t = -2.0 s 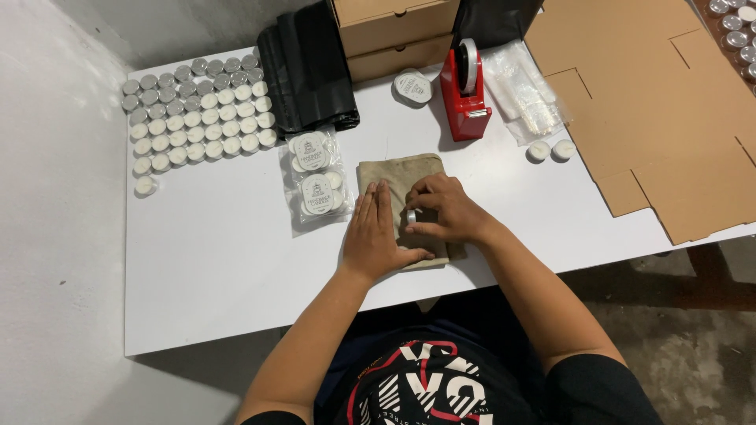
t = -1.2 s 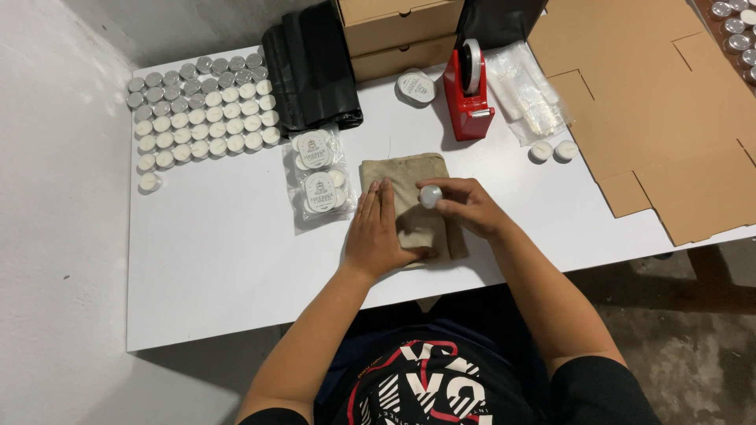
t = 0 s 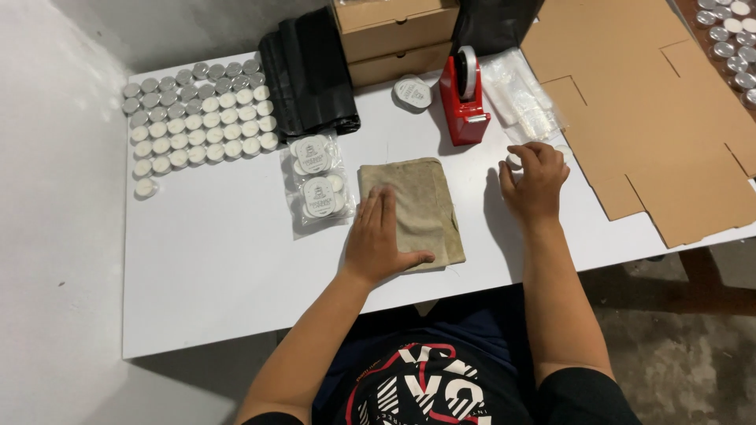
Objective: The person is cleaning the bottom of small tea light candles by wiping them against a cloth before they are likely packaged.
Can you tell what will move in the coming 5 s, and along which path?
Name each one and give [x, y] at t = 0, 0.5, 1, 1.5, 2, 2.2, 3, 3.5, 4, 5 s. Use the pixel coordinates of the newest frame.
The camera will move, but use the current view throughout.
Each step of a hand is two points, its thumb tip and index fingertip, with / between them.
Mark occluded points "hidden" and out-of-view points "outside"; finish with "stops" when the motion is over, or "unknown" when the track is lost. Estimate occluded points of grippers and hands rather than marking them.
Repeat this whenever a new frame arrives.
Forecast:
white tea light candle in metal cup: [144, 188] [132, 192] [172, 206] [286, 208] [414, 211] [416, 210] [414, 209] [414, 209] [414, 209] [408, 206]
left hand: [437, 263]/[391, 189] [187, 176]/[166, 162] [179, 207]/[171, 195] [420, 222]/[426, 201] [416, 227]/[402, 178] [419, 233]/[401, 178] [427, 229]/[403, 180] [428, 230]/[403, 181] [429, 238]/[402, 185] [425, 246]/[390, 175]
right hand: [507, 165]/[511, 154] [454, 187]/[453, 178] [452, 190]/[452, 181] [453, 190]/[454, 182] [414, 216]/[411, 200] [412, 218]/[410, 198] [427, 178]/[430, 170] [430, 168]/[428, 165] [420, 189]/[418, 171] [405, 219]/[402, 199]

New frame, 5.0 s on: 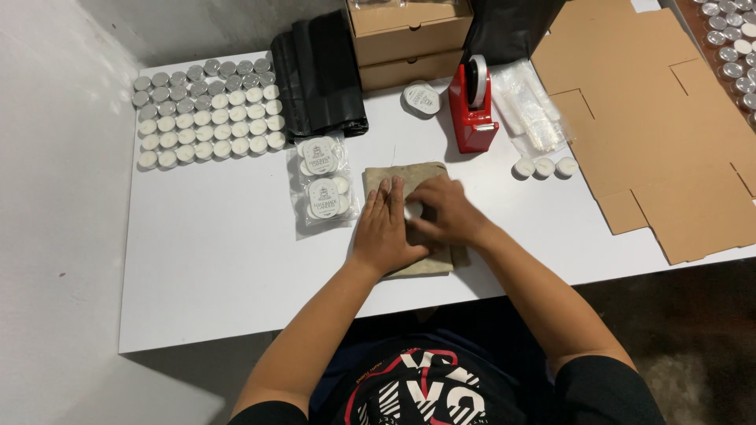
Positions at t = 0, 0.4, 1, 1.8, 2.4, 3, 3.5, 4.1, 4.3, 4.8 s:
white tea light candle in metal cup: [413, 210] [412, 219] [431, 182] [435, 180] [425, 199] [416, 220] [432, 191] [413, 222] [436, 181] [414, 222]
right hand: [409, 223]/[407, 203] [408, 233]/[404, 213] [430, 194]/[429, 173] [428, 199]/[427, 177] [423, 212]/[418, 191] [415, 234]/[407, 212] [428, 203]/[428, 182] [407, 236]/[402, 215] [434, 191]/[432, 172] [409, 235]/[404, 217]

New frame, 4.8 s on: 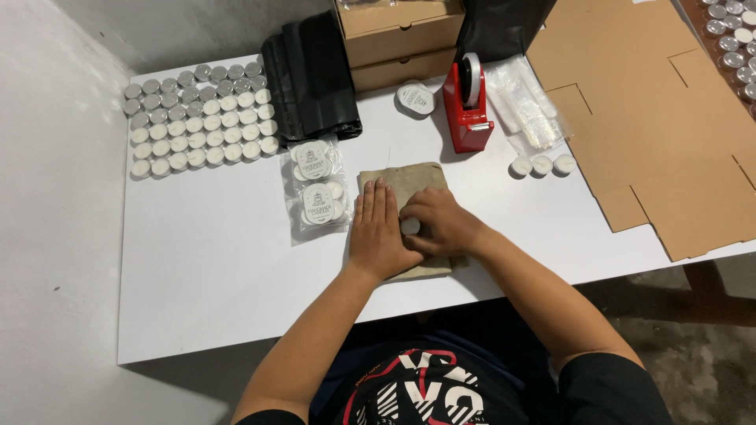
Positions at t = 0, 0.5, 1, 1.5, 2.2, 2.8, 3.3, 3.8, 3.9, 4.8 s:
white tea light candle in metal cup: [410, 226] [427, 191] [429, 183] [411, 222] [421, 197] [424, 194] [432, 182] [411, 225] [420, 205] [436, 176]
right hand: [406, 238]/[400, 220] [425, 204]/[423, 183] [428, 196]/[425, 174] [410, 234]/[401, 214] [421, 211]/[415, 187] [420, 206]/[419, 185] [429, 193]/[428, 173] [407, 237]/[402, 219] [417, 216]/[414, 195] [432, 186]/[431, 167]

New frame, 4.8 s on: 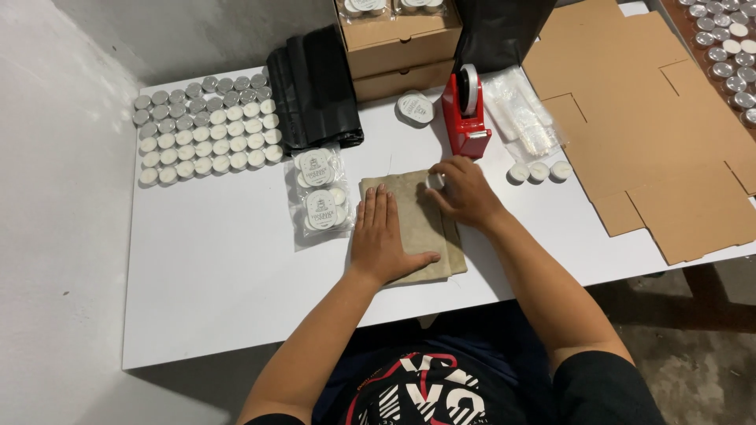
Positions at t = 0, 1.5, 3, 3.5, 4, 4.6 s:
white tea light candle in metal cup: [435, 182] [413, 202] [419, 201] [417, 203] [418, 212] [418, 199]
right hand: [432, 191]/[430, 173] [414, 214]/[412, 189] [416, 204]/[411, 191] [415, 208]/[409, 190] [412, 219]/[412, 204] [417, 203]/[417, 190]

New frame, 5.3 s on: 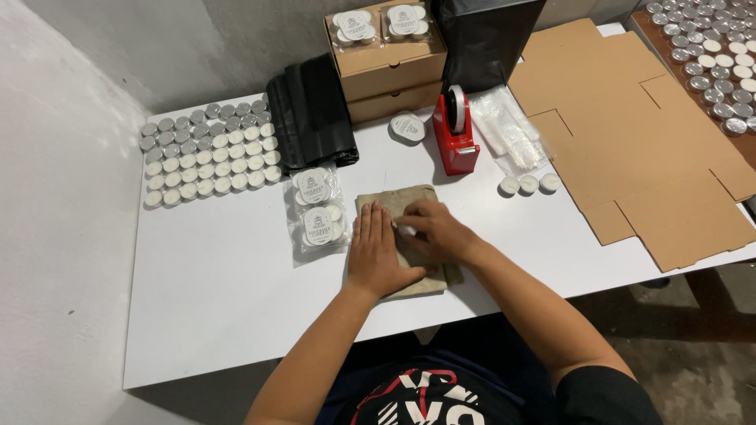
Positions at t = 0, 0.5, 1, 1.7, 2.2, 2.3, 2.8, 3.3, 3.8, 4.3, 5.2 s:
white tea light candle in metal cup: [406, 228] [415, 215] [411, 211] [417, 206] [405, 239] [419, 214] [419, 208] [405, 237] [428, 199] [407, 222] [413, 224]
right hand: [404, 235]/[394, 222] [415, 228]/[405, 207] [412, 222]/[405, 205] [419, 220]/[411, 195] [405, 252]/[395, 234] [421, 227]/[412, 205] [419, 219]/[411, 202] [405, 246]/[395, 231] [430, 211]/[421, 195] [411, 233]/[399, 208] [413, 236]/[402, 216]

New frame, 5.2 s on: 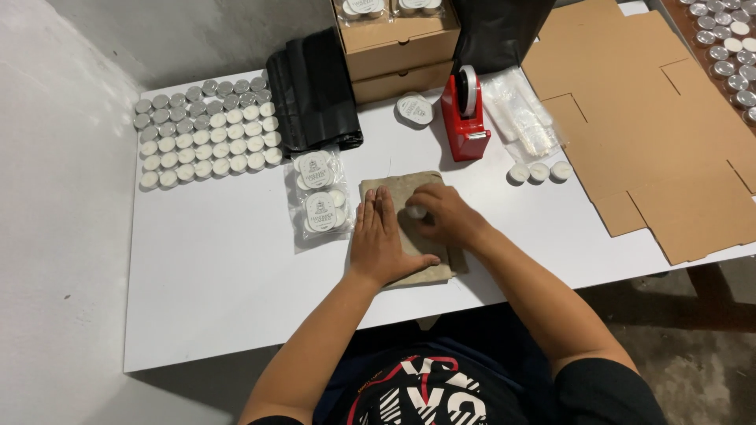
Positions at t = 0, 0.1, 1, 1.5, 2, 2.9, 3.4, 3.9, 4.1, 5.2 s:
white tea light candle in metal cup: [417, 211] [425, 193] [420, 200] [418, 202] stops
right hand: [417, 223]/[406, 203] [424, 206]/[417, 185] [409, 208]/[427, 193] [405, 214]/[421, 184] [407, 216]/[419, 187] [414, 210]/[415, 193] [415, 215]/[411, 195] [414, 215]/[413, 195] [413, 215]/[411, 192] [412, 215]/[416, 199]

